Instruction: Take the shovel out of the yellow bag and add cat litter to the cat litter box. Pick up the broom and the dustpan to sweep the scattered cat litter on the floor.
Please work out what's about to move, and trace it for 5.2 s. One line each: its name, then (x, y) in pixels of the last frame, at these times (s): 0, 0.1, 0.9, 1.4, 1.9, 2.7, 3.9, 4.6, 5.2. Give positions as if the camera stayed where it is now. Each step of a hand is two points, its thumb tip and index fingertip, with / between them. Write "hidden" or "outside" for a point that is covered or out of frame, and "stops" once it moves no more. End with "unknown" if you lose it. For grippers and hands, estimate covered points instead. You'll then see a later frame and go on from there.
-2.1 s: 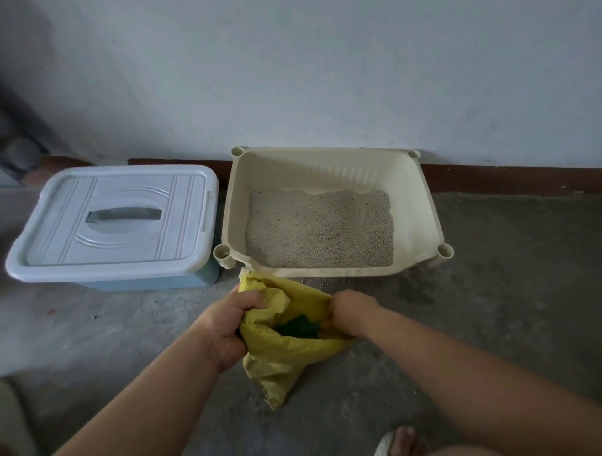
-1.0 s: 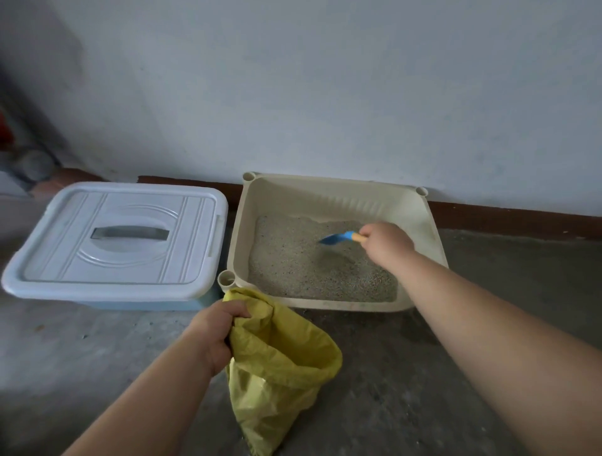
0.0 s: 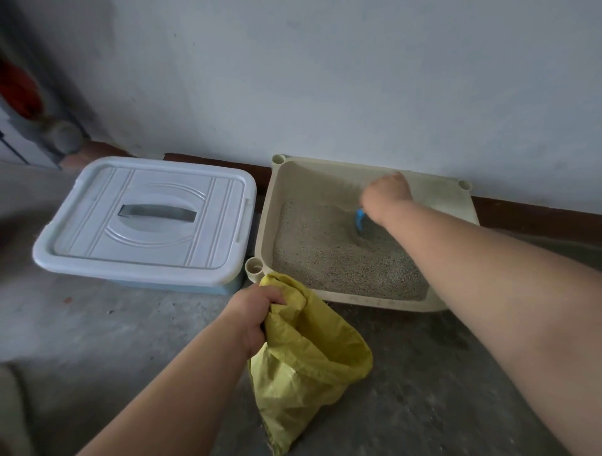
yellow cat litter bag: (303, 357) (302, 357) (308, 368) (305, 368) (307, 372) (300, 395) outside (573, 254) (573, 254)
small blue shovel with wooden handle: (361, 216) (325, 208) (428, 262) (305, 254) (388, 300) (320, 374) (581, 323) (530, 290) (530, 290)
left hand: (285, 305)/(287, 288) (283, 306)/(286, 290) (291, 316)/(292, 300) (286, 314)/(288, 302) (281, 320)/(288, 303) (279, 354)/(280, 342) (589, 274)/(586, 255) (545, 252)/(509, 224) (558, 283)/(519, 199)
right hand: (368, 205)/(372, 206) (339, 196)/(333, 202) (440, 245)/(437, 249) (323, 247)/(312, 251) (434, 300)/(405, 290) (344, 367)/(338, 358) outside (597, 267)/outside outside

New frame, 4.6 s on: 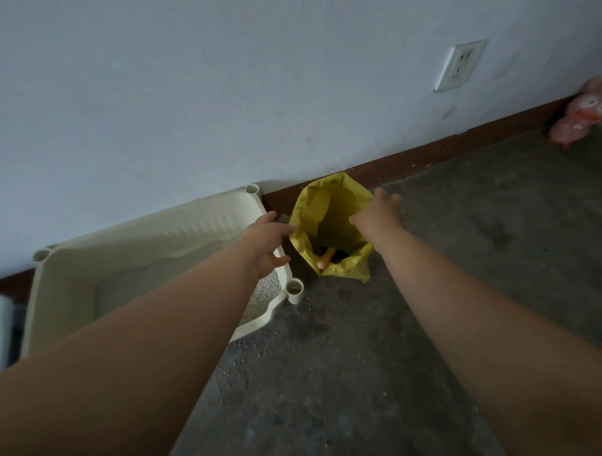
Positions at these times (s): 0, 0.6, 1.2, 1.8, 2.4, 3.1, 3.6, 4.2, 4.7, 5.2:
left hand: (299, 232)/(278, 215) (117, 341)/(99, 255) outside outside unknown
right hand: (356, 218)/(377, 191) (233, 273)/(253, 204) outside outside/(28, 139) unknown

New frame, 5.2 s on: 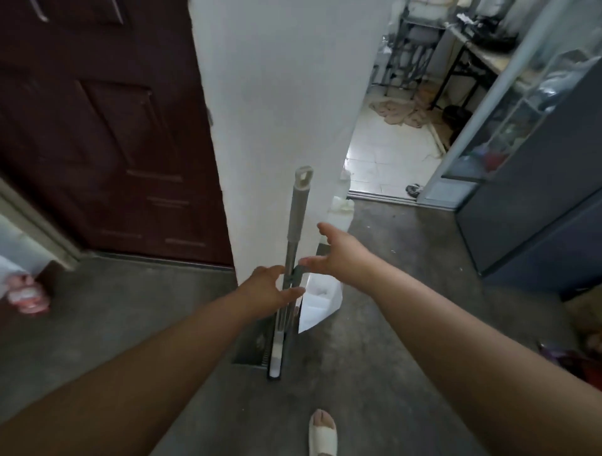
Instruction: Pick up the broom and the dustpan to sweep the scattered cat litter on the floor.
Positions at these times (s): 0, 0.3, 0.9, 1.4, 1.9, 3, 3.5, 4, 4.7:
long-handled white and grey broom: (290, 259) (290, 259) (246, 272) (119, 356) outside hidden outside hidden outside
long-handled green dustpan: (254, 346) (271, 346) (289, 304) (226, 419) outside outside outside outside outside
left hand: (306, 287)/(289, 268) (317, 257)/(313, 275) (289, 263)/(290, 272) (138, 383)/(140, 411) outside unknown
right hand: (296, 259)/(316, 219) (295, 230)/(298, 199) (244, 233)/(252, 226) outside unknown

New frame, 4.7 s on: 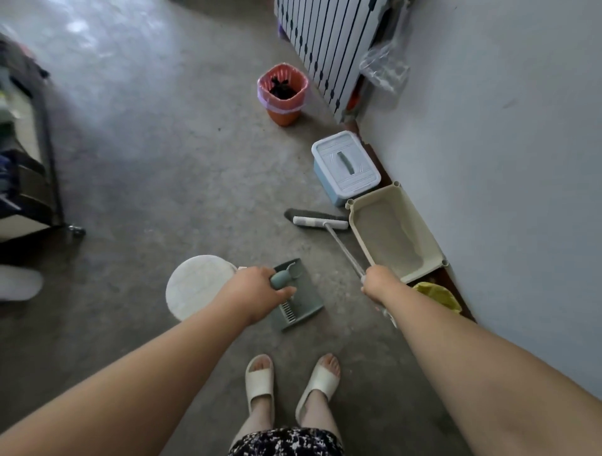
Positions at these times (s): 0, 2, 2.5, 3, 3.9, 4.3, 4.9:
long-handled white and grey broom: (350, 256) (387, 336) (356, 291) (334, 264) (350, 308) (365, 336) (377, 391)
long-handled green dustpan: (295, 297) (310, 333) (313, 322) (322, 303) (324, 319) (317, 339) (304, 373)
left hand: (294, 287)/(277, 291) (322, 296)/(309, 296) (315, 294)/(300, 297) (322, 271)/(307, 277) (323, 276)/(312, 281) (314, 303)/(300, 311) (309, 339)/(298, 340)
right hand: (367, 283)/(367, 283) (396, 371)/(394, 371) (371, 337)/(368, 329) (340, 310)/(332, 297) (340, 354)/(341, 337) (354, 381)/(357, 362) (368, 442)/(371, 415)

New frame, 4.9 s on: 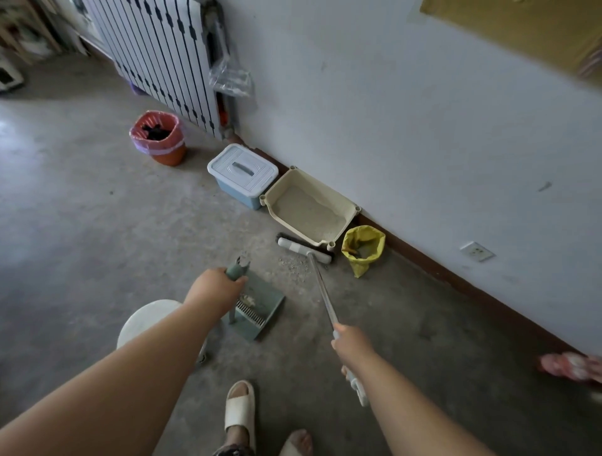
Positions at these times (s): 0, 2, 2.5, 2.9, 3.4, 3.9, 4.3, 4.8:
long-handled white and grey broom: (326, 301) (256, 259) (263, 251) (266, 244) (269, 236) (258, 243) (246, 262) (253, 251)
long-handled green dustpan: (252, 306) (185, 257) (201, 254) stops
left hand: (242, 275)/(236, 285) (182, 236)/(173, 241) (188, 235)/(182, 241) stops
right hand: (336, 340)/(333, 323) (265, 273)/(260, 273) (279, 268)/(277, 267) unknown

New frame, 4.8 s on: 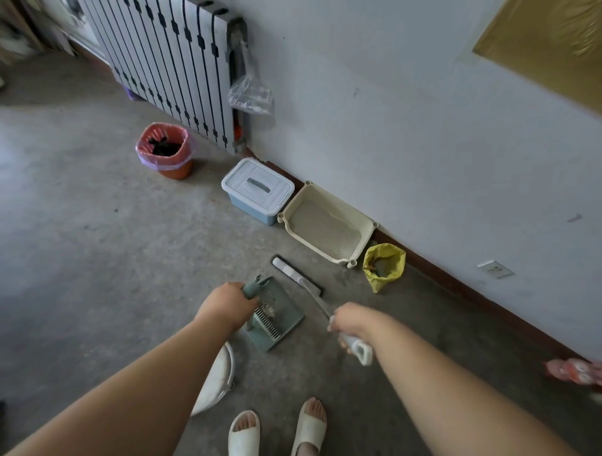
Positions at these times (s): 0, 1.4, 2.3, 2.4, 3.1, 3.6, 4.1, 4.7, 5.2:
long-handled white and grey broom: (320, 304) (369, 355) (300, 294) (312, 291) (183, 251) (36, 231) (5, 212) outside outside
long-handled green dustpan: (270, 315) (265, 326) (196, 274) (196, 269) (94, 223) outside outside outside outside
left hand: (254, 295)/(250, 300) (251, 304)/(238, 315) (178, 257)/(165, 270) (175, 248)/(162, 262) (72, 195)/(62, 209) outside outside outside outside
right hand: (328, 329)/(331, 337) (365, 388)/(366, 386) (304, 294)/(307, 292) (302, 289)/(301, 280) (183, 252)/(179, 244) (38, 251)/(27, 247) (20, 231)/(13, 223) outside (0, 138)/outside

